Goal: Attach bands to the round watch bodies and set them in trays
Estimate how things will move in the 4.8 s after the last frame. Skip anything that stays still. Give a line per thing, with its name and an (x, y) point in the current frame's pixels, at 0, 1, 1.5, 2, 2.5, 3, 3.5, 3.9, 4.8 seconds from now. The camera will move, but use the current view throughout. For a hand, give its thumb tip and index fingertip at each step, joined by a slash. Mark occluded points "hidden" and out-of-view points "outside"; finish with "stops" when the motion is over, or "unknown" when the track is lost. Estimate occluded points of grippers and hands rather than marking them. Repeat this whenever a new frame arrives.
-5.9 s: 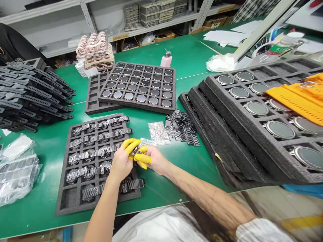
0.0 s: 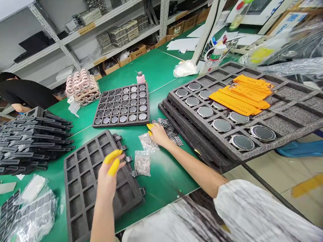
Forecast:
black metal link band: hidden hidden (120, 177) (105, 195) (117, 173) (140, 146) (141, 141) (142, 141) (157, 135)
left hand: (121, 150)/(122, 145) (143, 123)/(143, 123) (114, 178)/(117, 183) (108, 208)/(113, 194) (119, 171)/(124, 160) (145, 139)/(145, 138) (143, 137)/(144, 135) (144, 136)/(144, 136) (145, 117)/(145, 116)
right hand: (149, 133)/(145, 128) (149, 114)/(148, 115) (148, 162)/(147, 164) (145, 161)/(145, 163) (143, 147)/(146, 150) (148, 136)/(149, 138) (147, 136)/(147, 138) (147, 136)/(146, 137) (162, 127)/(159, 131)

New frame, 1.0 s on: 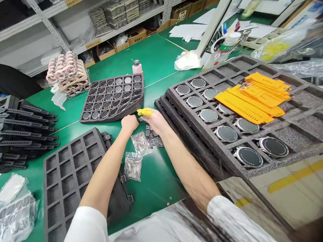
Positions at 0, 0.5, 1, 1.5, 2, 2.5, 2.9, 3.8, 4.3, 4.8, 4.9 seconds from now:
black metal link band: hidden (102, 189) (85, 208) (98, 188) (130, 149) (131, 143) (132, 143) (149, 139) (151, 140) (132, 150) (133, 151)
round black watch body: (136, 98) (136, 98) (136, 98) (136, 98) (136, 98) (136, 98) (136, 98) (138, 113) (133, 110) (126, 147) (126, 148)
left hand: (135, 120)/(135, 120) (93, 193)/(98, 195) (87, 224)/(95, 205) (98, 188)/(108, 169) (135, 142)/(135, 139) (133, 139)/(135, 136) (134, 139)/(135, 136) (138, 114)/(138, 113) (134, 114)/(133, 114) (130, 151)/(134, 142) (126, 151)/(136, 141)
right hand: (142, 112)/(141, 113) (138, 164)/(137, 166) (135, 162)/(135, 165) (132, 150)/(136, 152) (139, 138)/(140, 139) (138, 137)/(138, 139) (138, 138)/(137, 139) (155, 131)/(151, 133) (152, 131)/(148, 134) (130, 152)/(133, 155) (129, 154)/(133, 157)

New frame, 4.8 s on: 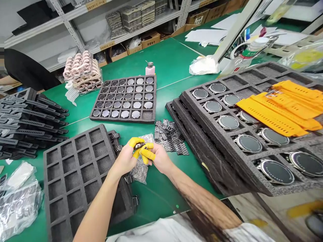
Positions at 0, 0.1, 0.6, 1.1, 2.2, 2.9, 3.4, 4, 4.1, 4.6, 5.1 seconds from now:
black metal link band: (142, 151) (142, 151) (143, 151) (143, 150) (143, 150) (123, 144) (125, 144) (135, 141) (137, 141) (141, 143) (145, 145)
round black watch body: (138, 146) (140, 146) (141, 147) (141, 148) (128, 143) (121, 137) (122, 138) (132, 142) (134, 143) (138, 145) (142, 148)
left hand: (138, 151)/(144, 143) (135, 151)/(146, 141) (135, 150)/(148, 140) (143, 152)/(149, 144) (133, 141)/(129, 138) (128, 134)/(127, 137) (130, 136)/(129, 139) (136, 146)/(134, 136) (135, 148)/(136, 136) (134, 151)/(139, 136) (136, 154)/(142, 139)
right hand: (141, 152)/(142, 155) (139, 154)/(142, 157) (143, 148)/(144, 154) (143, 146)/(145, 153) (141, 154)/(140, 152) (141, 164)/(140, 164) (141, 165)/(141, 166) (140, 155)/(141, 157) (143, 147)/(145, 149) (145, 140)/(147, 141) (145, 140)/(152, 141)

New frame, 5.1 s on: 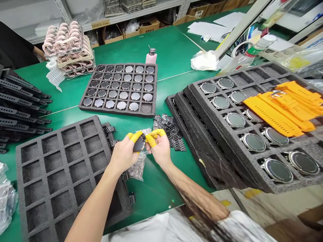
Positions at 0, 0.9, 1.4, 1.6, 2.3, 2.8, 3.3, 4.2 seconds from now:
black metal link band: (144, 140) (139, 145) (139, 145) (140, 146) (139, 146) (143, 144) (141, 141) (96, 124)
round black watch body: (138, 143) (136, 143) (135, 143) (136, 143) (136, 144) (137, 142) (130, 138) hidden
left hand: (132, 150)/(140, 133) (130, 146)/(142, 134) (129, 146)/(143, 134) (129, 146)/(142, 133) (129, 146)/(142, 134) (140, 143)/(145, 137) (139, 142)/(138, 129) (90, 136)/(89, 126)
right hand: (145, 135)/(152, 137) (143, 147)/(140, 151) (138, 147)/(139, 151) (140, 145)/(141, 150) (141, 142)/(142, 150) (143, 140)/(142, 147) (136, 148)/(133, 137) (131, 125)/(132, 117)

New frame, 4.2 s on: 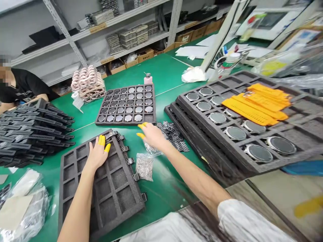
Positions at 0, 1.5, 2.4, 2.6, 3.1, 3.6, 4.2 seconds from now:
black metal link band: hidden (131, 147) (143, 145) (140, 151) (146, 150) (150, 155) (176, 136)
left hand: (107, 144)/(105, 136) (137, 139)/(134, 139) (148, 143)/(147, 141) (148, 142)/(150, 144) (144, 146)/(146, 150) (148, 145)/(152, 149) (141, 119)/(139, 117)
right hand: (139, 132)/(139, 126) (148, 156)/(149, 158) (148, 142)/(152, 140) (148, 144)/(154, 144) (154, 149)/(149, 147) (161, 146)/(155, 146) (181, 124)/(173, 130)

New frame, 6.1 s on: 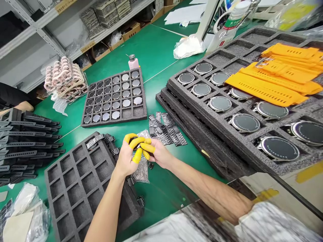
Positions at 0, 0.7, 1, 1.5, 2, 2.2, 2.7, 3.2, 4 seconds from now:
black metal link band: (146, 155) (126, 148) (145, 148) (122, 144) (134, 140) (140, 143) (140, 143) (138, 148) (140, 150)
round black watch body: (138, 147) (106, 140) (139, 150) (115, 142) (130, 144) (136, 146) (137, 146) (132, 152) (136, 147)
left hand: (140, 148)/(145, 139) (114, 135)/(108, 136) (146, 150)/(140, 143) (123, 136)/(124, 140) (135, 145)/(133, 136) (139, 147)/(138, 136) (139, 149)/(139, 137) (144, 151)/(145, 147) (130, 151)/(141, 137)
right hand: (140, 144)/(142, 150) (137, 157)/(139, 157) (144, 139)/(148, 138) (140, 165)/(140, 166) (144, 146)/(144, 147) (146, 142)/(147, 143) (143, 143)/(145, 146) (141, 148)/(142, 146) (137, 151)/(141, 156)

